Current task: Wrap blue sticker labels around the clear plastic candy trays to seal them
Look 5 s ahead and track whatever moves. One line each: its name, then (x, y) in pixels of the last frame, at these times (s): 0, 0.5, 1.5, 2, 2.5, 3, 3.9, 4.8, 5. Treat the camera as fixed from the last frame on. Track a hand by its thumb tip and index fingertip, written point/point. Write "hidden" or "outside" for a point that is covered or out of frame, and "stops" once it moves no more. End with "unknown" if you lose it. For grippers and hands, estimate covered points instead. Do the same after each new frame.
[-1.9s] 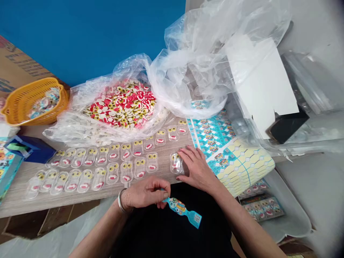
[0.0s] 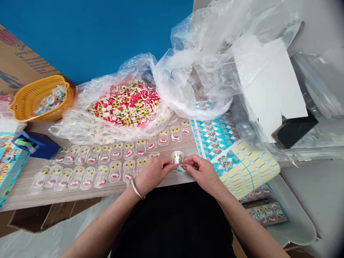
clear plastic candy tray: (177, 160) (178, 161) (172, 182) (153, 195) (154, 176) (165, 182) (174, 170) (167, 166) (146, 165)
blue sticker label: (181, 168) (178, 161) (170, 182) (154, 192) (155, 174) (163, 178) (174, 171) (167, 167) (149, 166)
left hand: (176, 165)/(171, 171) (174, 158)/(171, 154) (159, 198)/(152, 200) (155, 191)/(156, 191) (156, 174)/(153, 173) (164, 177)/(164, 179) (173, 170)/(170, 164) (163, 171)/(165, 168) (152, 164)/(152, 163)
right hand: (184, 165)/(184, 165) (182, 157)/(181, 153) (175, 176)/(174, 171) (161, 191)/(161, 180) (185, 165)/(183, 168) (174, 174)/(176, 179) (180, 166)/(179, 166) (171, 164)/(172, 164) (156, 166)/(157, 164)

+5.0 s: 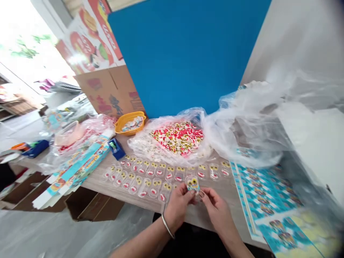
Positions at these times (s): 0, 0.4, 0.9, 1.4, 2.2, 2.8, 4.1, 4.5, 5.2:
clear plastic candy tray: (189, 191) (189, 191) (189, 191) (189, 191) (189, 191) (189, 191) (189, 191) (189, 191) (206, 203)
blue sticker label: hidden hidden hidden hidden hidden hidden (266, 209) (200, 184) (194, 187)
yellow sticker backing sheet: (306, 237) (306, 237) outside outside outside outside (297, 225) (285, 220) (285, 220)
left hand: (198, 189)/(195, 189) (141, 120)/(141, 123) outside outside (259, 231)/(250, 223) (250, 226)/(246, 223) (266, 209)/(272, 215) (195, 190)/(192, 192) (186, 192)/(185, 194)
right hand: (200, 192)/(198, 192) (234, 206)/(229, 205) (287, 253)/(293, 235) outside/(300, 239) (254, 223)/(248, 218) (250, 223)/(242, 221) (284, 217)/(280, 210) (205, 213)/(202, 196) (206, 217)/(204, 193)

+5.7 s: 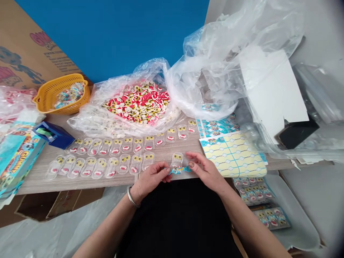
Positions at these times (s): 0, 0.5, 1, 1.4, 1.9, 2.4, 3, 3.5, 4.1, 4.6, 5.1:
clear plastic candy tray: (177, 162) (177, 162) (178, 163) (174, 172) (163, 183) (164, 165) (183, 170) (182, 161) (183, 167) (163, 157) hidden
blue sticker label: (179, 170) (177, 164) (178, 164) (173, 173) (162, 184) (164, 165) (182, 169) (180, 163) (181, 168) (164, 160) hidden
left hand: (172, 169)/(170, 175) (173, 159)/(167, 164) (175, 159)/(169, 162) (165, 177)/(156, 166) (164, 181)/(165, 185) (162, 165)/(163, 168) (182, 169)/(182, 172) (182, 163)/(179, 159) (182, 164)/(181, 163) (161, 152)/(161, 154) (130, 102)/(131, 107)
right hand: (190, 164)/(187, 155) (182, 161)/(184, 159) (183, 161)/(182, 155) (179, 169)/(177, 164) (167, 179)/(166, 172) (178, 164)/(181, 168) (178, 167)/(177, 166) (185, 161)/(184, 163) (185, 167)/(183, 169) (179, 164)/(176, 161) (216, 156)/(216, 151)

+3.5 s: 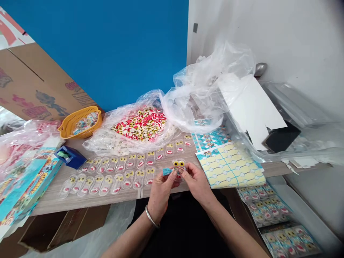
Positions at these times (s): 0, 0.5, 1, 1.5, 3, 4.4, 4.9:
clear plastic candy tray: (178, 171) (178, 175) (162, 168) hidden hidden hidden hidden
blue sticker label: (176, 172) (176, 177) (162, 170) hidden hidden hidden hidden
blue sticker label: hidden hidden hidden hidden (201, 157) (205, 162) (206, 164)
yellow sticker backing sheet: (230, 166) (230, 166) (230, 166) (230, 166) (229, 169) (243, 183) (233, 192)
left hand: (177, 172)/(176, 170) (177, 173)/(177, 172) (159, 163)/(160, 166) (134, 125)/(135, 129) (205, 162)/(204, 161) (203, 165)/(202, 165) (202, 167)/(204, 168)
right hand: (180, 170)/(180, 172) (179, 174)/(178, 177) (176, 174)/(174, 172) (212, 166)/(212, 161) (205, 155)/(202, 157) (268, 194)/(267, 183) (282, 210)/(288, 213)

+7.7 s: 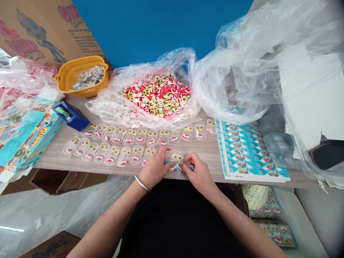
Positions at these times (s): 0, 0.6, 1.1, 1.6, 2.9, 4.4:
clear plastic candy tray: (176, 162) (175, 162) (165, 177) (160, 175) (201, 171) hidden
blue sticker label: (177, 167) (175, 164) (163, 177) (160, 174) (199, 170) hidden
left hand: (174, 162)/(172, 151) (172, 158)/(169, 155) (160, 184)/(158, 184) (160, 175)/(160, 176) (195, 166)/(190, 166) (126, 78)/(123, 78)
right hand: (183, 164)/(185, 163) (181, 162)/(181, 154) (170, 174)/(169, 168) (172, 174)/(172, 169) (202, 168)/(200, 169) (238, 170)/(231, 169)

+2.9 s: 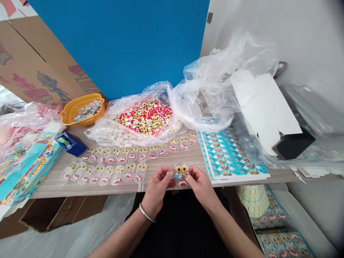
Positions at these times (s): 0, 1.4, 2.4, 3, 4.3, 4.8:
yellow sticker backing sheet: (254, 200) (254, 200) (254, 200) (253, 189) hidden hidden
left hand: (176, 172)/(174, 173) (118, 109)/(115, 109) (217, 182)/(221, 174) (220, 178)/(223, 168) (219, 182)/(223, 169) (219, 185)/(220, 173)
right hand: (182, 173)/(182, 175) (215, 171)/(212, 172) (226, 150)/(231, 146) (247, 193)/(262, 188) unknown

